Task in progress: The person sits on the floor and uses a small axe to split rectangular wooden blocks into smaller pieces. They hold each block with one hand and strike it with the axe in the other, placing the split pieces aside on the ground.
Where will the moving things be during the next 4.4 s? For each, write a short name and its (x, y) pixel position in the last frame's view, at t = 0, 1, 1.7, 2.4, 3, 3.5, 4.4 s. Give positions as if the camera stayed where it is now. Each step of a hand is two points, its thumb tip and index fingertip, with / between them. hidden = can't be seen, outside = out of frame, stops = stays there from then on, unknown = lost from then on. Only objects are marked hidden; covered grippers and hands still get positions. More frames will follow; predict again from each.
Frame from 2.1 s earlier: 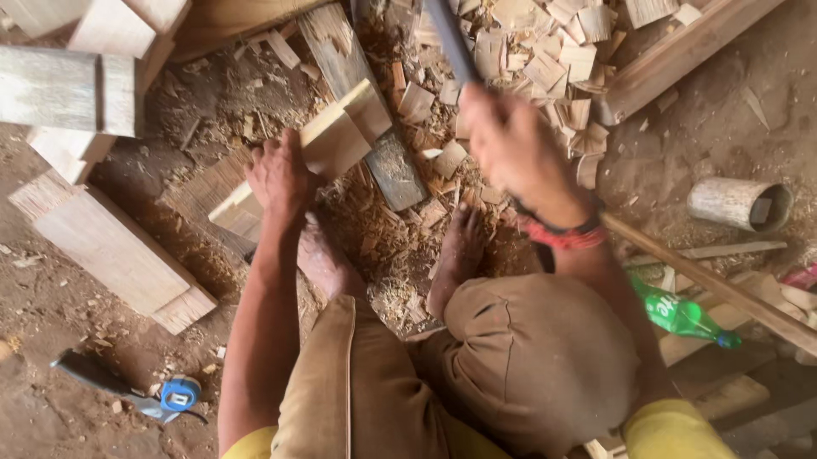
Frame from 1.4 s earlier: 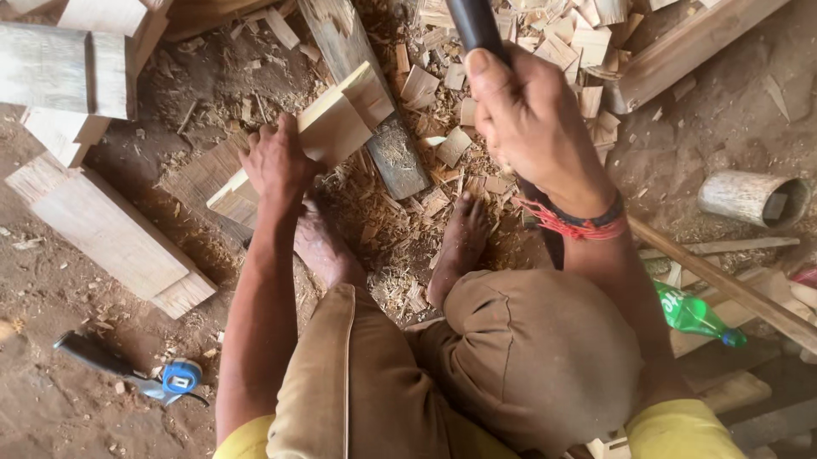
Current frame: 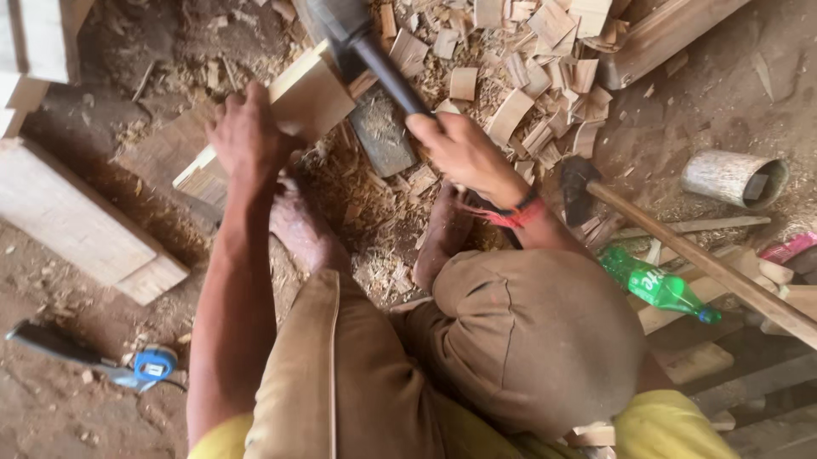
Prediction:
small black-handled axe: (393, 82) (518, 49) (422, 49) (388, 85) (396, 86) (442, 52) (408, 65)
pale wooden block with notched ends: (273, 128) (291, 123) (283, 123) (275, 117) (280, 115) (289, 126) (274, 119)
right hand: (420, 106)/(431, 141) (494, 43)/(486, 87) (432, 68)/(442, 110) (412, 113)/(427, 146) (422, 116)/(424, 140) (452, 82)/(459, 117) (440, 112)/(445, 142)

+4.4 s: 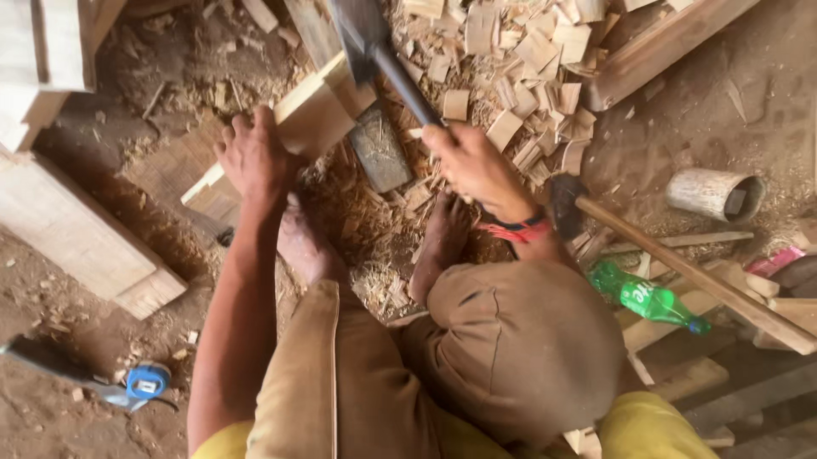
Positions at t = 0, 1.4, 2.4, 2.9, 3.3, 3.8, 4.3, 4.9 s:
small black-handled axe: (408, 92) (457, 27) (403, 122) (398, 135) (414, 144) (416, 139) (428, 154) (418, 162)
left hand: (312, 165)/(269, 116) (318, 169)/(279, 122) (319, 172)/(276, 127) (321, 165)/(277, 119) (328, 171)/(285, 102) (305, 163)/(289, 112) (287, 116)/(298, 103) (310, 159)/(295, 88)
right hand: (438, 134)/(442, 162) (463, 77)/(465, 109) (421, 149)/(430, 174) (417, 158)/(427, 182) (434, 178)/(451, 203) (440, 181)/(452, 203) (446, 194)/(453, 213) (440, 201)/(448, 218)

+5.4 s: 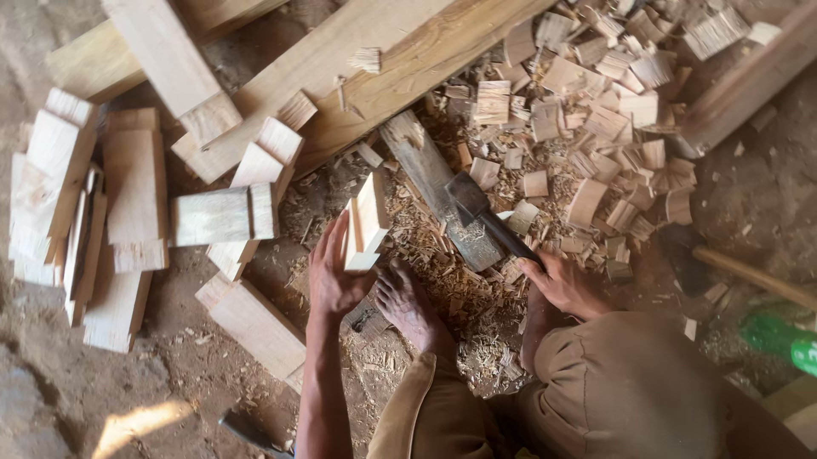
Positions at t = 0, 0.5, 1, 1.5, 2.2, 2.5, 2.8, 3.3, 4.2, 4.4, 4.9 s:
small black-handled axe: (498, 228) (494, 232) (496, 224) (480, 198) (490, 150) (465, 166) (486, 155) (476, 165) (493, 142) (472, 194) (467, 188)
pale wooden block with notched ends: (365, 224) (369, 223) (373, 227) (375, 235) (383, 237) (381, 228) (379, 234) (380, 223) (377, 232) stops
left hand: (367, 263)/(340, 213) (361, 265)/(350, 208) (401, 251)/(367, 185) (406, 256)/(385, 194) (414, 245)/(383, 193) (412, 246)/(383, 196) (399, 239)/(383, 193) (405, 245)/(376, 194) stops
right hand: (525, 264)/(525, 265) (523, 266)/(525, 267) (523, 259)/(529, 265) (507, 234)/(517, 252) (517, 182)/(524, 206) (501, 195)/(506, 213) (515, 188)/(518, 208) (496, 206)/(498, 225) (515, 186)/(521, 209) (494, 218)/(501, 237) (495, 212)/(502, 232)

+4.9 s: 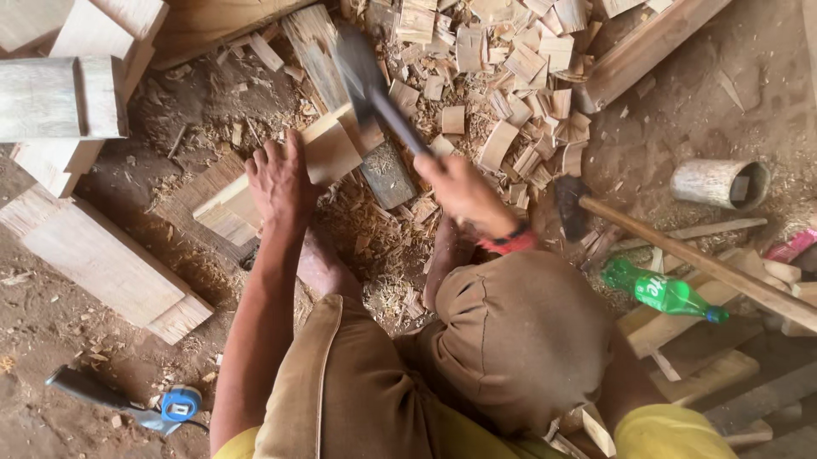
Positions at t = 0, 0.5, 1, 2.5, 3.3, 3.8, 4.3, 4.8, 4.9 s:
small black-handled axe: (398, 125) (424, 86) (431, 80) (399, 136) (434, 98) (433, 96) (421, 125) (392, 145) (396, 138)
right hand: (426, 153)/(432, 176) (441, 135)/(446, 161) (445, 136)/(447, 161) (420, 171)/(425, 193) (440, 143)/(442, 170) (442, 141)/(442, 164) (437, 164)/(442, 188) (420, 182)/(425, 197) (424, 176)/(431, 198)

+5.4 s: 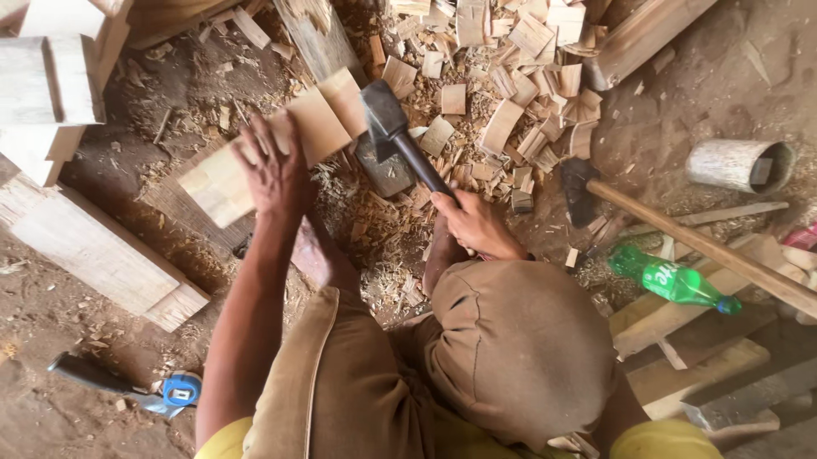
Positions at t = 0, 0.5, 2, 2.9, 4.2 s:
small black-handled axe: (416, 158) (428, 172) (426, 170) (429, 80) (384, 97)
pale wooden block with notched ends: (276, 148) (265, 134) (298, 159) (293, 161) (284, 157)
left hand: (289, 177)/(286, 108) (280, 137)/(281, 110) (324, 186)/(305, 119) (317, 177)/(291, 154) (304, 176)/(277, 147)
right hand: (438, 200)/(441, 216) (452, 216)/(450, 225) (450, 210)/(451, 226) (453, 143)/(453, 166) (409, 141)/(415, 168)

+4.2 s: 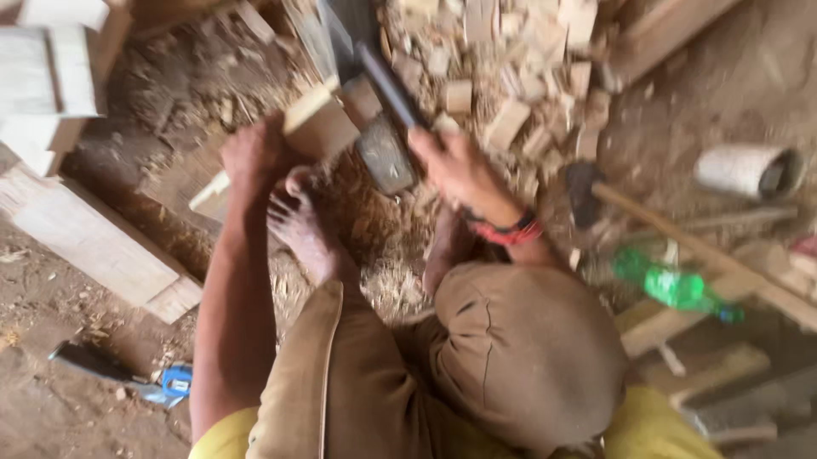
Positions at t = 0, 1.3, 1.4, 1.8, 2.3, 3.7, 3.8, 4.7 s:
small black-handled axe: (392, 89) (438, 56) (396, 83) (420, 80) (431, 133) (409, 75) (429, 67) (391, 88)
left hand: (307, 168)/(280, 138) (305, 162)/(278, 136) (308, 162)/(279, 136) (313, 166)/(284, 139) (312, 164)/(287, 95) (323, 159)/(290, 132) stops
right hand: (416, 136)/(421, 162) (441, 100)/(442, 128) (422, 119)/(429, 147) (440, 128)/(443, 151) (452, 176)/(460, 200) (426, 113)/(432, 147) (441, 103)/(444, 138) (409, 122)/(415, 150)

